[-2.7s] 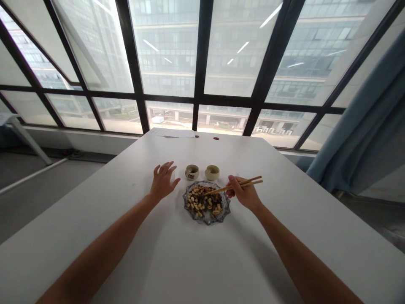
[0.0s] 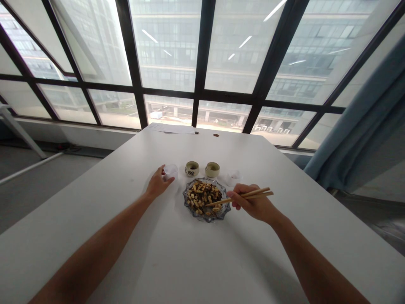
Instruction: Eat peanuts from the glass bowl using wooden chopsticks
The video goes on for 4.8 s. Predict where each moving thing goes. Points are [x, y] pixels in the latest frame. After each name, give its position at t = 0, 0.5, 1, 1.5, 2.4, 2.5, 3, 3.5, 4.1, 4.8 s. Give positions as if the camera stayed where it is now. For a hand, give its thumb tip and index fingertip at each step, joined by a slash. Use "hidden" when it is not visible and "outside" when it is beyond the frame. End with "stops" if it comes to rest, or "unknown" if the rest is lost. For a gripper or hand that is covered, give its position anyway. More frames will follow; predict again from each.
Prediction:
pair of wooden chopsticks: [239, 198] [241, 194] [240, 194] [240, 208] [238, 213] [238, 213] [240, 198] [239, 210] [250, 195] [253, 196]
left hand: [173, 178]/[165, 165] [174, 178]/[167, 165] [173, 181]/[172, 168] [174, 180]/[174, 169] [174, 179]/[167, 167] [173, 179]/[165, 166] [189, 171]/[184, 154] [196, 176]/[194, 162] [194, 174]/[189, 162] [212, 178]/[218, 166]
right hand: [227, 193]/[235, 205] [247, 182]/[245, 191] [248, 186]/[244, 194] [235, 203]/[234, 208] [229, 210]/[229, 212] [229, 211]/[229, 212] [245, 189]/[239, 198] [233, 207]/[232, 210] [256, 189]/[249, 195] [250, 191]/[248, 196]

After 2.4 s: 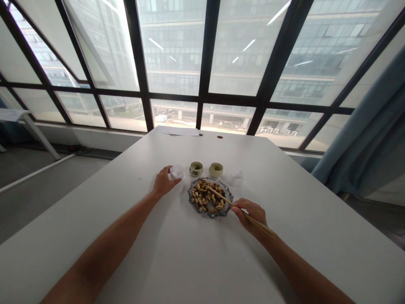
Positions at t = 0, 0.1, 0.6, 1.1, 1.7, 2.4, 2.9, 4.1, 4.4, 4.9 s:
pair of wooden chopsticks: [240, 210] [240, 210] [242, 196] [241, 207] [253, 194] [256, 195] [244, 181] [241, 198] [242, 193] [240, 195]
left hand: [179, 179]/[172, 167] [179, 179]/[171, 167] [193, 171]/[189, 155] [200, 176]/[199, 163] [198, 174]/[193, 163] [216, 178]/[221, 166] [218, 177]/[221, 166] [182, 177]/[172, 163] stops
right hand: [232, 208]/[232, 209] [232, 208]/[232, 210] [247, 188]/[242, 197] [236, 204]/[235, 207] [258, 187]/[252, 194] [253, 190]/[251, 195] [236, 176]/[239, 183] [236, 186]/[239, 199] [239, 183]/[237, 194] [237, 187]/[235, 197]

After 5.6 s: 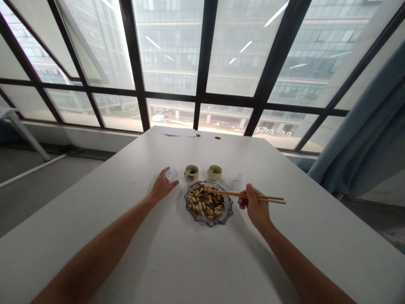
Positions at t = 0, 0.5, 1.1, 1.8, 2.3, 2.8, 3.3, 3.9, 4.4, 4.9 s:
pair of wooden chopsticks: [244, 196] [242, 196] [231, 174] [239, 175] [245, 197] [249, 200] [247, 202] [246, 201] [244, 200] [225, 178]
left hand: [177, 181]/[170, 168] [176, 183]/[173, 169] [178, 183]/[174, 169] [179, 183]/[174, 169] [176, 182]/[172, 169] [177, 182]/[171, 168] [177, 181]/[168, 168] [193, 178]/[192, 162] [193, 182]/[197, 168] [194, 181]/[195, 167]
right hand: [248, 185]/[241, 194] [248, 184]/[242, 194] [228, 165]/[227, 177] [237, 163]/[233, 174] [252, 187]/[247, 196] [254, 189]/[246, 197] [251, 192]/[241, 199] [252, 192]/[242, 199] [248, 192]/[239, 199] [217, 171]/[216, 179]

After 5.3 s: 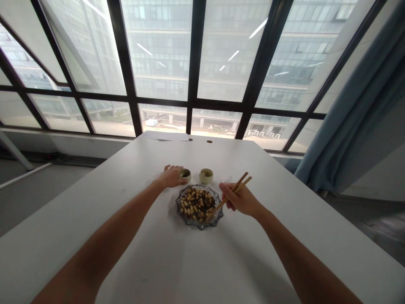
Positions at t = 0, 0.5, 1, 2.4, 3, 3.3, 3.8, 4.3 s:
pair of wooden chopsticks: [228, 198] [234, 198] [238, 199] [225, 206] [223, 209] [225, 207] [225, 206] [230, 197]
left hand: [187, 181]/[185, 170] [161, 179]/[155, 170] [165, 187]/[157, 173] stops
right hand: [219, 185]/[224, 201] [231, 188]/[228, 198] [233, 188]/[231, 199] [220, 198]/[220, 210] [214, 205]/[216, 208] [218, 202]/[219, 209] [217, 201]/[219, 210] [233, 187]/[229, 195]

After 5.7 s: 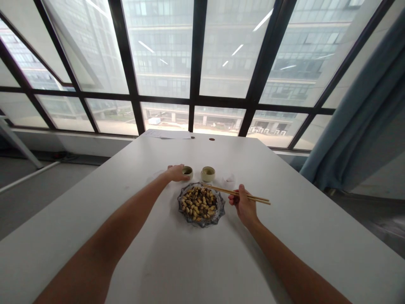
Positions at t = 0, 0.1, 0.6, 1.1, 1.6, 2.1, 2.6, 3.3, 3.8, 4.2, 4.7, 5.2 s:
pair of wooden chopsticks: [236, 193] [236, 193] [238, 192] [248, 187] [251, 186] [235, 189] [233, 188] [239, 194] [235, 191] [232, 204] [232, 197] [225, 207]
left hand: [190, 179]/[185, 167] [189, 181]/[187, 168] [189, 180]/[185, 168] [207, 175]/[204, 161] [207, 183]/[212, 170] [208, 182]/[213, 169] [209, 179]/[211, 170] [199, 169]/[201, 161] [165, 175]/[157, 165] [166, 183]/[154, 171] [166, 183]/[157, 172] [166, 184]/[157, 172]
right hand: [241, 184]/[235, 192] [241, 184]/[235, 192] [244, 183]/[236, 191] [256, 179]/[247, 185] [259, 177]/[250, 184] [229, 184]/[228, 189] [227, 184]/[226, 187] [232, 178]/[234, 197] [236, 181]/[229, 192] [230, 191]/[226, 206] [235, 187]/[229, 197] [222, 198]/[221, 209]

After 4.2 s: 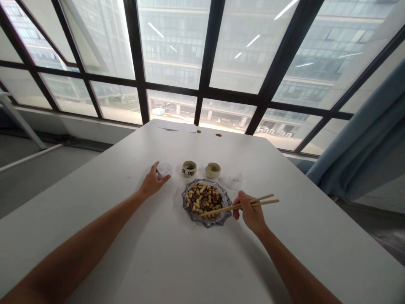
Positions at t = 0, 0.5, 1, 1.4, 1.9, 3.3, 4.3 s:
pair of wooden chopsticks: [240, 206] [240, 199] [234, 209] [234, 214] [229, 218] [231, 218] [234, 220]
right hand: [240, 192]/[233, 207] [245, 189]/[236, 197] [231, 199]/[228, 210] [227, 205]/[226, 216] [218, 214]/[221, 219] [221, 211]/[221, 220] [222, 211]/[225, 225]

